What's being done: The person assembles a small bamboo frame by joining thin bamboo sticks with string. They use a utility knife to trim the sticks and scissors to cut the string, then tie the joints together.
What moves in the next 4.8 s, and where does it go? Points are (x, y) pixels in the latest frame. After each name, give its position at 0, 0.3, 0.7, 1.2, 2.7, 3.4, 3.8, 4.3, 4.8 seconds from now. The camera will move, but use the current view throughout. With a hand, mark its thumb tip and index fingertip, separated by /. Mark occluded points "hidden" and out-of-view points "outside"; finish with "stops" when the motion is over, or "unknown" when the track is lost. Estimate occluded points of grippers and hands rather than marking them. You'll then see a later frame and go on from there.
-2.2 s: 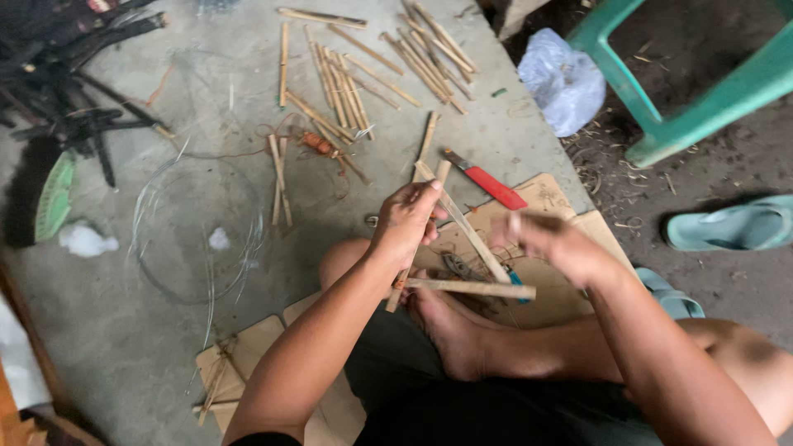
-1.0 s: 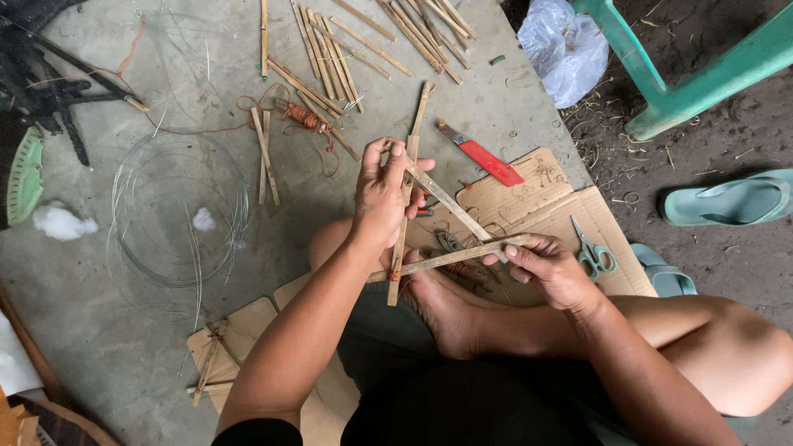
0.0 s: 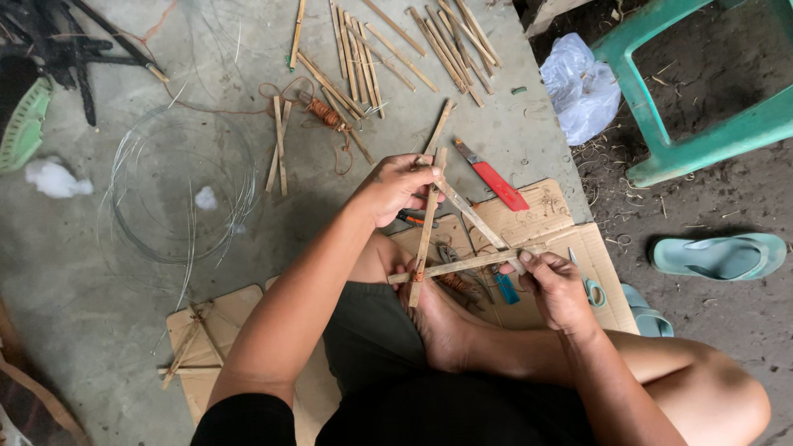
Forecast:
tied pair of bamboo sticks: (424, 266) (457, 276) (423, 267) (403, 253) (408, 311) (414, 296) (430, 334) (415, 297) (413, 289)
single flat bamboo stick: (471, 216) (483, 214) (473, 218) (484, 232) (486, 309) (499, 232) (540, 219) (492, 275) (481, 274)
left hand: (438, 169)/(440, 171) (439, 182)/(443, 182) (429, 172)/(436, 163) (439, 176)/(444, 172) (473, 232)/(470, 231) (449, 208)/(447, 205) (470, 265)/(466, 250) (466, 226)/(468, 223) (476, 236)/(470, 242)
right hand: (526, 254)/(518, 267) (545, 240)/(534, 249) (533, 255)/(522, 257) (522, 261)/(516, 254) (500, 254)/(508, 238) (564, 235)/(568, 226) (545, 219)/(534, 214) (493, 283)/(489, 282) (482, 277)/(480, 275)

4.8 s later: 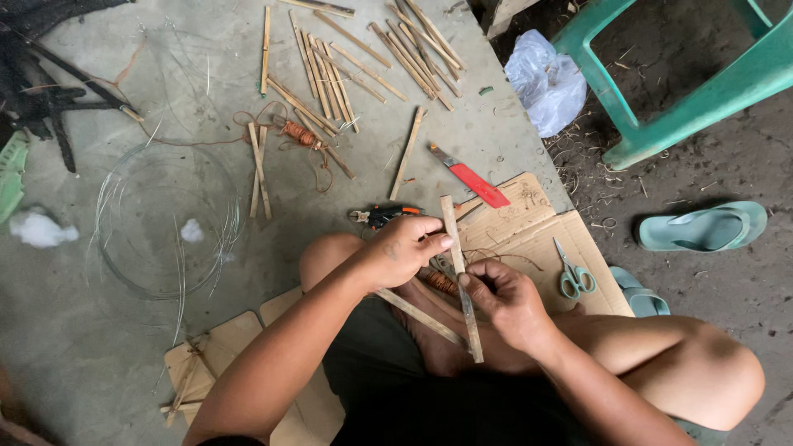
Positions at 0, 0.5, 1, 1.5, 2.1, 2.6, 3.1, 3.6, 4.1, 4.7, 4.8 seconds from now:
tied pair of bamboo sticks: (396, 301) (397, 302) (388, 298) (400, 292) (388, 294) (385, 303) (390, 310) (391, 309) (418, 197) (402, 192) (401, 190)
single flat bamboo stick: (462, 279) (463, 276) (460, 276) (469, 271) (464, 271) (456, 281) (457, 299) (455, 301) (483, 238) (497, 221) (496, 222)
left hand: (452, 242)/(448, 248) (458, 242)/(449, 252) (452, 233)/(456, 240) (457, 230)/(465, 233) (448, 234)/(453, 241) (453, 248)/(448, 259) (464, 267)/(459, 276) (466, 273)/(463, 254) (479, 236)/(465, 217) (484, 236)/(482, 234) (483, 234)/(483, 232)
right hand: (464, 282)/(462, 280) (466, 283)/(464, 281) (465, 277)/(462, 276) (471, 270)/(467, 271) (467, 271)/(462, 270) (460, 284)/(459, 283) (468, 256)/(463, 252) (464, 262)/(468, 266) (502, 219)/(503, 230) (493, 227)/(488, 228) (494, 227)/(488, 228)

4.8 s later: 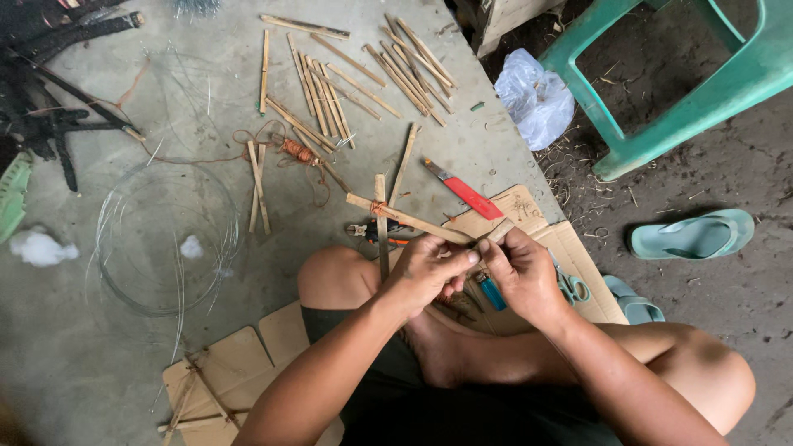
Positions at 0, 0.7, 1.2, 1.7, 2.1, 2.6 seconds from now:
tied pair of bamboo sticks: (394, 214) (380, 203) (385, 214) (383, 224) (381, 222) (395, 232)
single flat bamboo stick: (486, 243) (472, 231) (470, 238) (475, 242) (464, 239) (479, 264)
thin brown string: hidden (512, 271) (505, 262) (486, 277) (483, 281) (507, 236)
left hand: (474, 255)/(474, 253) (462, 241)/(460, 232) (460, 244)/(466, 239) (467, 251)/(469, 243) (464, 247)/(462, 241) (475, 271)/(475, 257)
right hand: (484, 247)/(479, 249) (542, 245)/(524, 226) (530, 245)/(515, 223) (489, 247)/(480, 249) (521, 280)/(500, 267) (526, 237)/(508, 216)

